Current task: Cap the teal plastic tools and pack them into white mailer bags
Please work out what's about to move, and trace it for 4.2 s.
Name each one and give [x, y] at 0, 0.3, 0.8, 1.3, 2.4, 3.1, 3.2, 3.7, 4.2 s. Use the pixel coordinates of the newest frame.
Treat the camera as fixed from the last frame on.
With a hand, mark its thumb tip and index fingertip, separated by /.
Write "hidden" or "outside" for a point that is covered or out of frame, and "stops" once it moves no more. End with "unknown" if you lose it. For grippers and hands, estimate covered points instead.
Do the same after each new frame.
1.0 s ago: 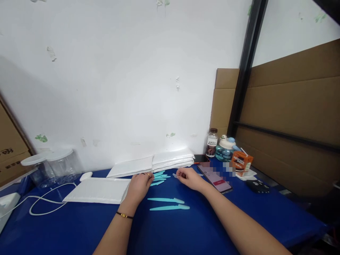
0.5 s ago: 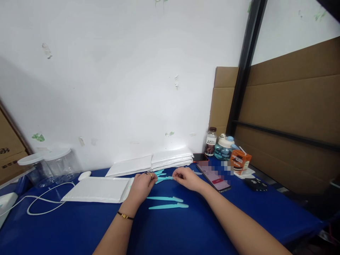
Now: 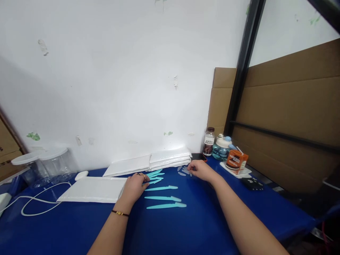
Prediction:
teal plastic tool: [152, 182] [155, 183] [160, 184] [161, 186] [161, 186] hidden hidden hidden hidden
teal plastic tool: hidden hidden hidden [155, 179] [158, 176] [163, 183] [162, 183] [159, 197] [159, 197]
left hand: [147, 184]/[149, 182] [151, 181]/[151, 185] [155, 183]/[156, 186] [152, 182]/[154, 179] [157, 174]/[158, 182] [162, 178]/[164, 187] [162, 180]/[163, 189] [153, 183]/[155, 182] [149, 182]/[149, 183]
right hand: [190, 171]/[188, 171] [181, 176]/[181, 176] [173, 183]/[172, 182] [180, 174]/[177, 175] [175, 173]/[172, 174] [169, 180]/[165, 181] [168, 182]/[164, 184] [206, 181]/[196, 181] [201, 180]/[196, 178]

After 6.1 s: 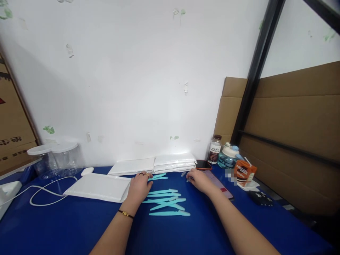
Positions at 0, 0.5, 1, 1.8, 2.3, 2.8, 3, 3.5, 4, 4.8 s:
teal plastic tool: [158, 178] [158, 180] [165, 177] [168, 182] [163, 194] hidden hidden hidden hidden hidden
teal plastic tool: hidden hidden hidden hidden [158, 179] [161, 185] [161, 185] [165, 185] [165, 189] hidden
teal plastic tool: hidden hidden hidden hidden hidden hidden hidden hidden [157, 177] [163, 185]
small clear plastic cap: hidden [185, 184] [182, 176] [175, 179] hidden hidden hidden hidden hidden hidden
left hand: [152, 183]/[153, 179] [149, 182]/[150, 182] [159, 180]/[158, 181] [164, 184]/[162, 186] [153, 182]/[154, 179] [153, 186]/[153, 186] [154, 185]/[154, 186] [157, 186]/[157, 187] [153, 182]/[155, 176] [156, 184]/[158, 187]
right hand: [191, 181]/[188, 181] [187, 185]/[186, 185] [184, 173]/[184, 172] [177, 176]/[179, 180] [196, 174]/[193, 174] [191, 178]/[188, 179] [186, 180]/[185, 180] [178, 184]/[176, 186] [193, 171]/[189, 171] [189, 179]/[181, 177]

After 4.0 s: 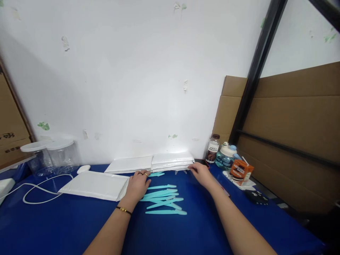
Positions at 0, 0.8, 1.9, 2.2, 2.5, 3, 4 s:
teal plastic tool: [154, 175] [160, 184] [162, 184] [162, 185] [163, 185] [162, 185] hidden
teal plastic tool: hidden [154, 173] [154, 173] [154, 173] [154, 173] [154, 173] [162, 182]
left hand: [150, 180]/[152, 175] [153, 182]/[155, 186] [154, 183]/[154, 186] [153, 182]/[154, 186] [156, 183]/[156, 187] [154, 180]/[154, 175] [153, 183]/[155, 185]
right hand: [190, 170]/[186, 170] [186, 177]/[178, 176] [174, 182]/[173, 184] [176, 182]/[174, 184] [174, 183]/[172, 185] [180, 176]/[175, 175] [178, 180]/[173, 182]

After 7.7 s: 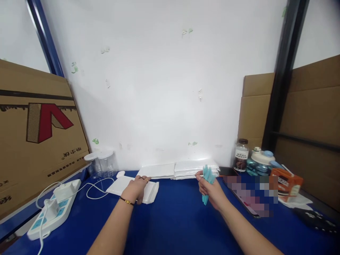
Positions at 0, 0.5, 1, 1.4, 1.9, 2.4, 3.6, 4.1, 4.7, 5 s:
white bubble mailer: [133, 189] [134, 190] [179, 183] [175, 184] [166, 180] [166, 185] [195, 160] stops
white bubble mailer: [156, 170] [156, 170] [156, 170] [156, 170] [156, 170] [156, 170] [154, 173] [161, 179] [169, 166] [170, 165]
bunch of teal plastic tools: [207, 183] [202, 187] [219, 171] [182, 159] hidden hidden hidden hidden hidden hidden
left hand: [137, 205]/[152, 179] [141, 202]/[152, 180] [187, 191]/[186, 175] [183, 177]/[176, 165] [180, 182]/[157, 159] [172, 192]/[169, 162] [145, 179]/[146, 179] [141, 171]/[155, 162] [174, 161]/[170, 155] [177, 160]/[170, 153]
right hand: [198, 176]/[197, 177] [196, 177]/[193, 185] [217, 161]/[211, 167] [171, 163]/[171, 156] [171, 170]/[169, 157] [179, 173]/[171, 170] [167, 173]/[166, 174] [173, 178]/[171, 177] [189, 178]/[184, 183] [185, 177]/[184, 188]

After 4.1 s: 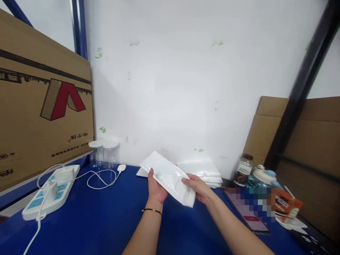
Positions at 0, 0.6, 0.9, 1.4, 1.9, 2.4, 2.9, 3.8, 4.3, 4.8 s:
white bubble mailer: [168, 178] [176, 167] [178, 166] [169, 174] [158, 170] [157, 180] [161, 182] [139, 183] [133, 183] [133, 183]
bunch of teal plastic tools: hidden [191, 199] [192, 197] [194, 194] [188, 201] [193, 204] [193, 204] [195, 201] [195, 205] [196, 221]
left hand: [153, 167]/[166, 161] [189, 163]/[183, 156] [192, 162]/[184, 155] [169, 168]/[167, 164] [167, 167]/[162, 159] [150, 174]/[153, 170] [155, 174]/[161, 170] [138, 176]/[113, 175] [193, 207]/[190, 194] [189, 209]/[187, 205]
right hand: [183, 179]/[179, 179] [194, 183]/[188, 187] [192, 181]/[189, 191] [197, 182]/[195, 191] [195, 187]/[196, 193] [188, 191]/[186, 185] [182, 200]/[178, 193] [201, 201]/[197, 188] [196, 208]/[192, 193] [210, 201]/[203, 201]

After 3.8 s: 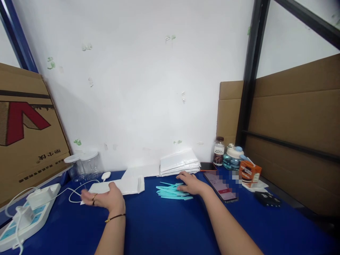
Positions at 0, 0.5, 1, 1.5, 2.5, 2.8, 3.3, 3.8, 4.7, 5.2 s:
white bubble mailer: [117, 188] [109, 190] stops
bunch of teal plastic tools: [173, 191] [173, 194] [173, 208] stops
teal plastic tool: hidden hidden hidden [166, 207] [164, 187] [162, 186] stops
teal plastic tool: hidden hidden hidden hidden hidden hidden [170, 195] [164, 187] [161, 185] [159, 183]
teal plastic tool: hidden hidden hidden hidden hidden hidden hidden hidden [165, 188] [160, 182]
teal plastic tool: hidden hidden hidden hidden hidden hidden hidden hidden [163, 202] [169, 198]
left hand: [114, 182]/[86, 187] [172, 197]/[171, 185] [166, 199]/[166, 197] [163, 198]/[163, 199] [159, 187]/[159, 188] [159, 184]/[159, 182] [169, 194]/[167, 196] [163, 187]/[163, 187] [161, 191]/[160, 191] [166, 201]/[165, 200]
right hand: [179, 190]/[176, 179] [174, 197]/[172, 185] [186, 188]/[182, 189] [181, 197]/[182, 196] [181, 184]/[184, 186] [182, 181]/[182, 181] [175, 196]/[177, 195] [179, 194]/[181, 192] [180, 189]/[183, 188] [174, 202]/[177, 199]

